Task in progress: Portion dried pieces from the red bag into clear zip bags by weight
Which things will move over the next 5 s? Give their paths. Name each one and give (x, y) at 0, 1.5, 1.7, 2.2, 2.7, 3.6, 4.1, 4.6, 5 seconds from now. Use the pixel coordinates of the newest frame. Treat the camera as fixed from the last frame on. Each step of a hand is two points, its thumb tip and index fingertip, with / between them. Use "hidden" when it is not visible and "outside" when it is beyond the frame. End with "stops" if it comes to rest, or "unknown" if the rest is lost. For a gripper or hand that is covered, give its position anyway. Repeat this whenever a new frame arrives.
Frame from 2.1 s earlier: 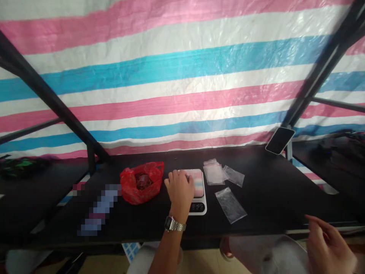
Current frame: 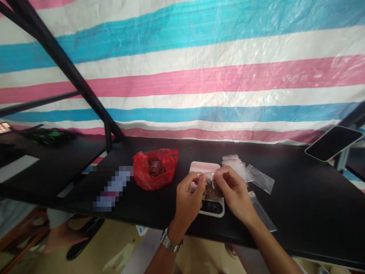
small clear zip bag: (210, 188) (209, 189) (205, 191) (208, 190) (210, 189) (210, 148) stops
left hand: (204, 176)/(206, 183) (206, 177)/(208, 183) (200, 179)/(204, 183) (205, 180)/(206, 183) (211, 182)/(213, 186) (163, 173)/(172, 177) (157, 175)/(164, 174) (146, 176)/(151, 171) (157, 176)/(164, 177)
right hand: (215, 174)/(216, 179) (214, 176)/(212, 180) (209, 180)/(209, 185) (211, 180)/(209, 182) (214, 181)/(215, 184) (214, 146)/(215, 145) (181, 156)/(176, 156) (219, 154)/(219, 156) (237, 165)/(236, 163)

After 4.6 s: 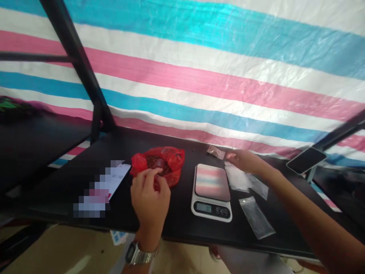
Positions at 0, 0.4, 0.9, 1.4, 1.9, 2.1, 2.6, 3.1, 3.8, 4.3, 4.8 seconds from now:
small clear zip bag: hidden (241, 179) (237, 212) (218, 205) (233, 212) (233, 201) (235, 209) (240, 219) (218, 207) (148, 185) (155, 192)
left hand: (157, 175)/(162, 170) (173, 176)/(181, 178) (229, 191)/(229, 182) (220, 191)/(221, 196) (235, 212)/(231, 224) (240, 209)/(235, 226) (235, 226)/(230, 236) (259, 236)/(247, 196) (229, 212)/(222, 187) (156, 177)/(153, 173) (163, 185)/(162, 180)
right hand: (227, 159)/(225, 161) (241, 172)/(239, 169) (236, 184)/(235, 191) (220, 191)/(217, 191) (234, 211)/(237, 217) (238, 217)/(240, 224) (244, 209)/(245, 211) (244, 222)/(236, 216) (224, 217)/(214, 206) (166, 163)/(156, 163) (159, 170)/(159, 170)

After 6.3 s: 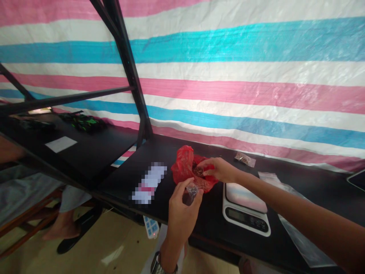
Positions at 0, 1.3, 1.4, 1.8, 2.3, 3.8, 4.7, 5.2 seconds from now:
small clear zip bag: (191, 193) (214, 192) (219, 193) (216, 191) (193, 191) (194, 192) (204, 196) (202, 195)
small clear plastic scoop cup: (199, 170) (222, 184) (227, 185) (226, 183) (214, 165) (206, 174) (208, 190) (206, 188)
left hand: (198, 188)/(194, 179) (223, 192)/(216, 176) (228, 192)/(221, 176) (228, 190)/(219, 173) (203, 188)/(192, 176) (203, 189)/(193, 176) (215, 191)/(205, 176) (213, 194)/(197, 173)
right hand: (204, 173)/(196, 170) (229, 186)/(218, 180) (234, 187)/(219, 181) (240, 183)/(215, 179) (218, 166)/(206, 163) (210, 177)/(203, 171) (224, 189)/(197, 187) (213, 189)/(200, 183)

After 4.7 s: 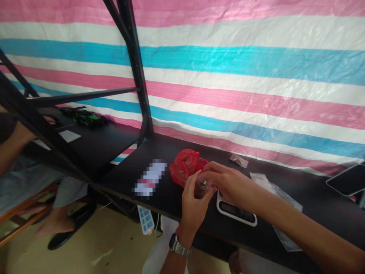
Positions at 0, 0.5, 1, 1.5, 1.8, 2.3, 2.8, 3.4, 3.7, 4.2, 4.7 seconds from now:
small clear zip bag: (201, 189) (199, 188) (201, 190) (202, 189) (202, 189) (185, 185) (179, 185) (180, 184) (179, 184) (181, 186) (189, 183)
small clear plastic scoop cup: (205, 182) (204, 180) (205, 181) (207, 179) (209, 178) (208, 166) (196, 168) (198, 169) (198, 169) (197, 171) (201, 166)
left hand: (210, 185)/(202, 172) (209, 187)/(195, 169) (210, 187)/(196, 169) (215, 192)/(201, 170) (213, 189)/(206, 177) (193, 182)/(188, 179) (186, 178)/(181, 178) (187, 178)/(182, 177) (188, 177)/(184, 177) (185, 174)/(182, 176) (196, 180)/(188, 174)
right hand: (218, 183)/(195, 180) (209, 183)/(198, 177) (211, 186)/(200, 180) (205, 188)/(200, 182) (211, 185)/(202, 181) (206, 170)/(201, 164) (199, 168)/(196, 168) (201, 169)/(199, 169) (197, 173)/(194, 172) (198, 175)/(192, 178) (203, 170)/(199, 165)

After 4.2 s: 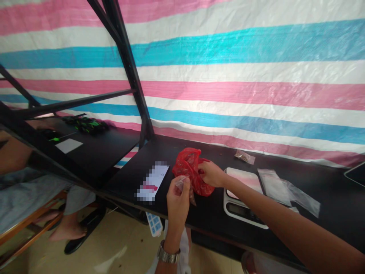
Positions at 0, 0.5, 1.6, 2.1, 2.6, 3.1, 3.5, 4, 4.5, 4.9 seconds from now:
small clear zip bag: (185, 189) (192, 185) (215, 188) (181, 185) (182, 184) (179, 184) (193, 187) (221, 190) (215, 188) (193, 186)
small clear plastic scoop cup: (201, 171) (205, 166) (224, 172) (214, 169) (207, 167) (201, 165) (208, 167) (227, 182) (226, 175) (198, 168)
left hand: (188, 177)/(186, 178) (200, 182)/(191, 176) (223, 185)/(214, 176) (187, 181)/(184, 179) (189, 180)/(186, 176) (185, 179)/(182, 177) (200, 184)/(192, 179) (230, 188)/(221, 179) (226, 188)/(216, 176) (198, 187)/(191, 173)
right hand: (202, 176)/(196, 179) (207, 170)/(202, 165) (234, 174)/(217, 169) (196, 169)/(193, 168) (197, 174)/(190, 175) (198, 171)/(192, 169) (210, 169)/(206, 163) (236, 184)/(222, 180) (236, 176)/(219, 172) (195, 170)/(195, 168)

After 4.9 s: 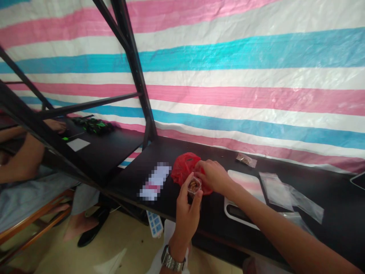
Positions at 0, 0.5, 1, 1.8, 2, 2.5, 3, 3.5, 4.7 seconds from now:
small clear zip bag: (194, 187) (221, 196) (268, 202) (228, 194) (212, 186) (211, 187) (210, 189) (230, 193) (248, 190)
left hand: (199, 188)/(192, 175) (218, 195)/(222, 180) (259, 193)/(258, 174) (222, 181)/(225, 181) (206, 176)/(212, 184) (203, 174)/(208, 181) (199, 178)/(206, 181) (220, 183)/(227, 184) (203, 196)/(208, 206)
right hand: (197, 172)/(196, 170) (227, 187)/(220, 181) (279, 190)/(265, 190) (223, 181)/(218, 178) (208, 177)/(207, 170) (200, 176)/(204, 169) (201, 178)/(204, 171) (236, 181)/(235, 183) (320, 198)/(312, 194)

